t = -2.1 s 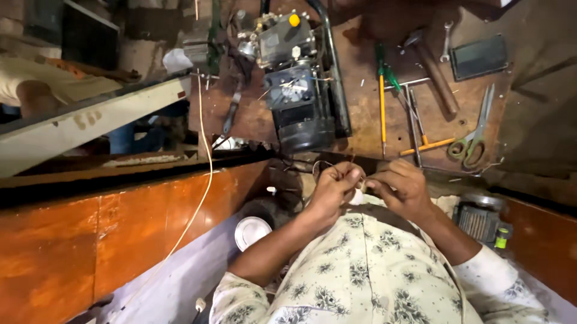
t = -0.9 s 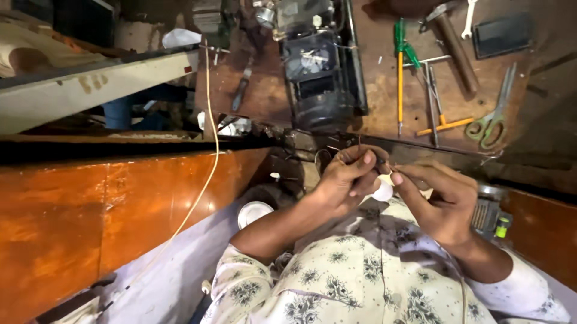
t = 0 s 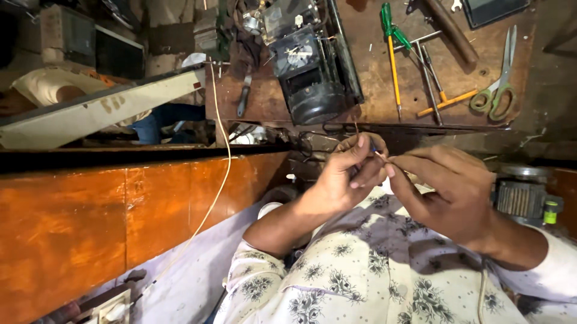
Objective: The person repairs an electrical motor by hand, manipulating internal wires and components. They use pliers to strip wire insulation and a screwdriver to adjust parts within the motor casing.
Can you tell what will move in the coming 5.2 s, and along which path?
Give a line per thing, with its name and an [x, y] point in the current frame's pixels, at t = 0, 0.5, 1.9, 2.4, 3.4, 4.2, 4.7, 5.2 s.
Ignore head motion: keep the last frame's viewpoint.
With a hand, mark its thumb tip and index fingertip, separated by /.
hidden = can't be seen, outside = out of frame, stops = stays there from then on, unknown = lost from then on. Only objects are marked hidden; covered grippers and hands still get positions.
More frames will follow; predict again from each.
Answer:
white cylindrical capacitor with wire leads: [387, 183] [349, 166] hidden hidden hidden [333, 112] hidden hidden
left hand: [361, 136]/[380, 150] [334, 142]/[343, 140] [361, 151]/[357, 138] [352, 137]/[350, 134] [361, 123]/[358, 123] [382, 126]/[380, 116] [390, 126]/[383, 123] [388, 116]/[383, 114]
right hand: [392, 165]/[395, 157] [410, 88]/[409, 86] [377, 142]/[369, 144] [370, 134]/[369, 124] [378, 117]/[373, 113] [401, 125]/[400, 125] [414, 130]/[414, 102] [401, 117]/[403, 108]

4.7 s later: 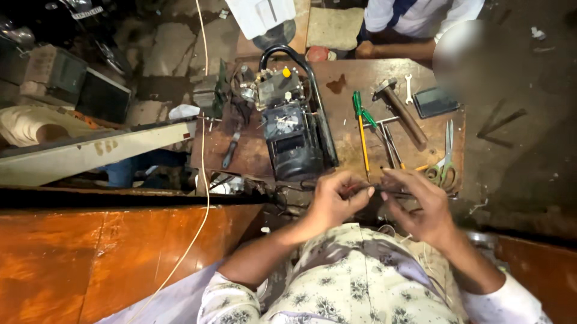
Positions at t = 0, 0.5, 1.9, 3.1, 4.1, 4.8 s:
white cylindrical capacitor with wire leads: hidden hidden [367, 199] [361, 203] hidden [343, 173]
left hand: [370, 192]/[363, 188] [368, 182]/[363, 180] [379, 178]/[379, 178] [366, 177]/[370, 183] [378, 192]/[378, 186] [383, 197]/[383, 186]
right hand: [390, 197]/[390, 173] [379, 184]/[380, 176] [390, 179]/[389, 177] [396, 183]/[408, 170] [393, 190]/[399, 179] [398, 193]/[404, 189]

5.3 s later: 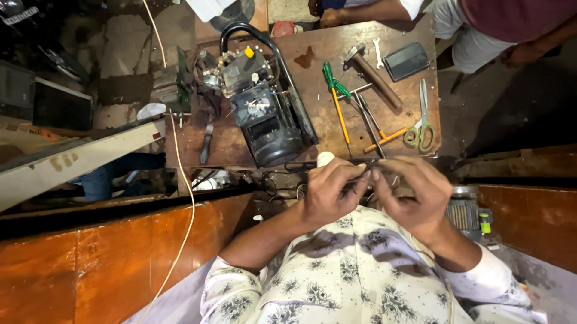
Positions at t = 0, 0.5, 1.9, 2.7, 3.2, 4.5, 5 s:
left hand: [367, 175]/[361, 168] [365, 186]/[363, 172] [363, 176]/[357, 173] [367, 184]/[365, 177] [367, 171]/[359, 167] [362, 184]/[358, 181] [348, 181]/[347, 172]
right hand: [377, 172]/[383, 162] [376, 177]/[385, 168] [433, 202]/[431, 185] [376, 182]/[383, 173] [380, 169]/[385, 156] [376, 179]/[372, 168] [361, 180]/[361, 168]

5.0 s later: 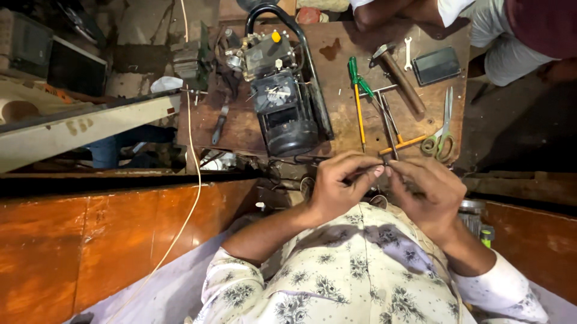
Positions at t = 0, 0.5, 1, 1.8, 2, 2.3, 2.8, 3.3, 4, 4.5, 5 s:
white cylindrical capacitor with wire leads: hidden [332, 159] hidden hidden hidden [331, 160] [333, 162] hidden hidden hidden [302, 198]
left hand: [379, 171]/[378, 161] [375, 171]/[371, 164] [374, 174]/[368, 164] [373, 168]/[374, 156] [371, 167]/[371, 157] [376, 172]/[376, 161] [376, 178]/[383, 165] [368, 183]/[368, 172] [363, 182]/[371, 170] [360, 183]/[364, 173] [344, 195]/[346, 176]
right hand: [391, 172]/[395, 159] [383, 173]/[385, 160] [380, 172]/[380, 161] [392, 158]/[385, 156] [390, 162]/[385, 157] [390, 171]/[386, 163] [393, 174]/[378, 168] [378, 181]/[380, 167] [384, 177]/[385, 165] [378, 178]/[379, 164] [363, 179]/[356, 170]

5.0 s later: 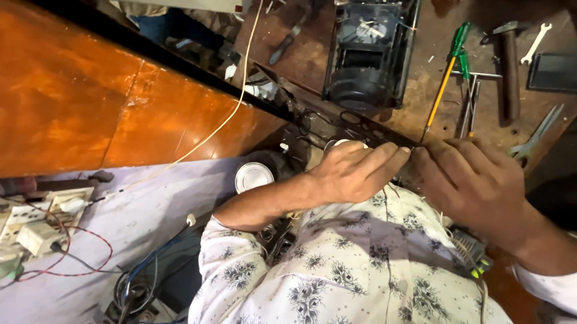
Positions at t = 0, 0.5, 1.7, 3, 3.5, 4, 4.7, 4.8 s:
white cylindrical capacitor with wire leads: [343, 144] [331, 141] hidden [329, 138] [321, 154] hidden hidden hidden
left hand: [385, 166]/[402, 148] [371, 174]/[387, 160] [350, 160]/[380, 154] [370, 139]/[370, 132] [369, 157]/[371, 144] [377, 172]/[372, 163] [392, 176]/[385, 165] [393, 174]/[387, 164]
right hand: [419, 161]/[420, 147] [410, 158]/[415, 144] [396, 166]/[395, 165] [383, 149]/[377, 145] [391, 156]/[382, 147] [391, 167]/[396, 160] [403, 167]/[411, 159] [407, 169]/[412, 163]

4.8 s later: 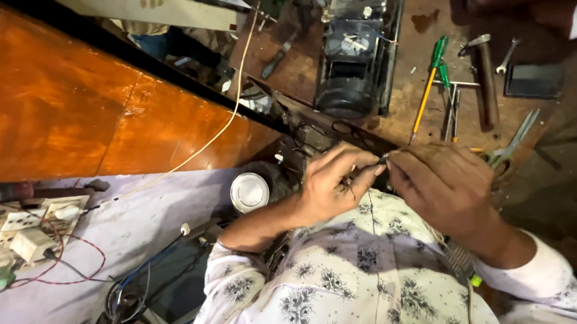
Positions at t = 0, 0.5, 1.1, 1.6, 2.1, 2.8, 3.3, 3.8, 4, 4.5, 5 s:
white cylindrical capacitor with wire leads: hidden hidden hidden hidden hidden [327, 153] [365, 166] [355, 170] [351, 172] [318, 118] [322, 91]
left hand: [379, 168]/[374, 158] [387, 165]/[384, 156] [388, 157]/[385, 151] [396, 153]/[393, 149] [392, 151]/[388, 139] [383, 146]/[385, 153] [373, 136]/[383, 136] [372, 148]/[376, 146] [367, 148]/[370, 149] [348, 124]/[351, 126] [346, 115]/[352, 109]
right hand: [391, 162]/[395, 154] [403, 158]/[412, 150] [406, 156]/[413, 147] [401, 151]/[414, 150] [406, 152]/[417, 140] [387, 156]/[397, 150] [387, 148]/[397, 128] [383, 159]/[384, 143] [372, 165]/[374, 147] [383, 144]/[389, 153] [356, 124]/[367, 114]

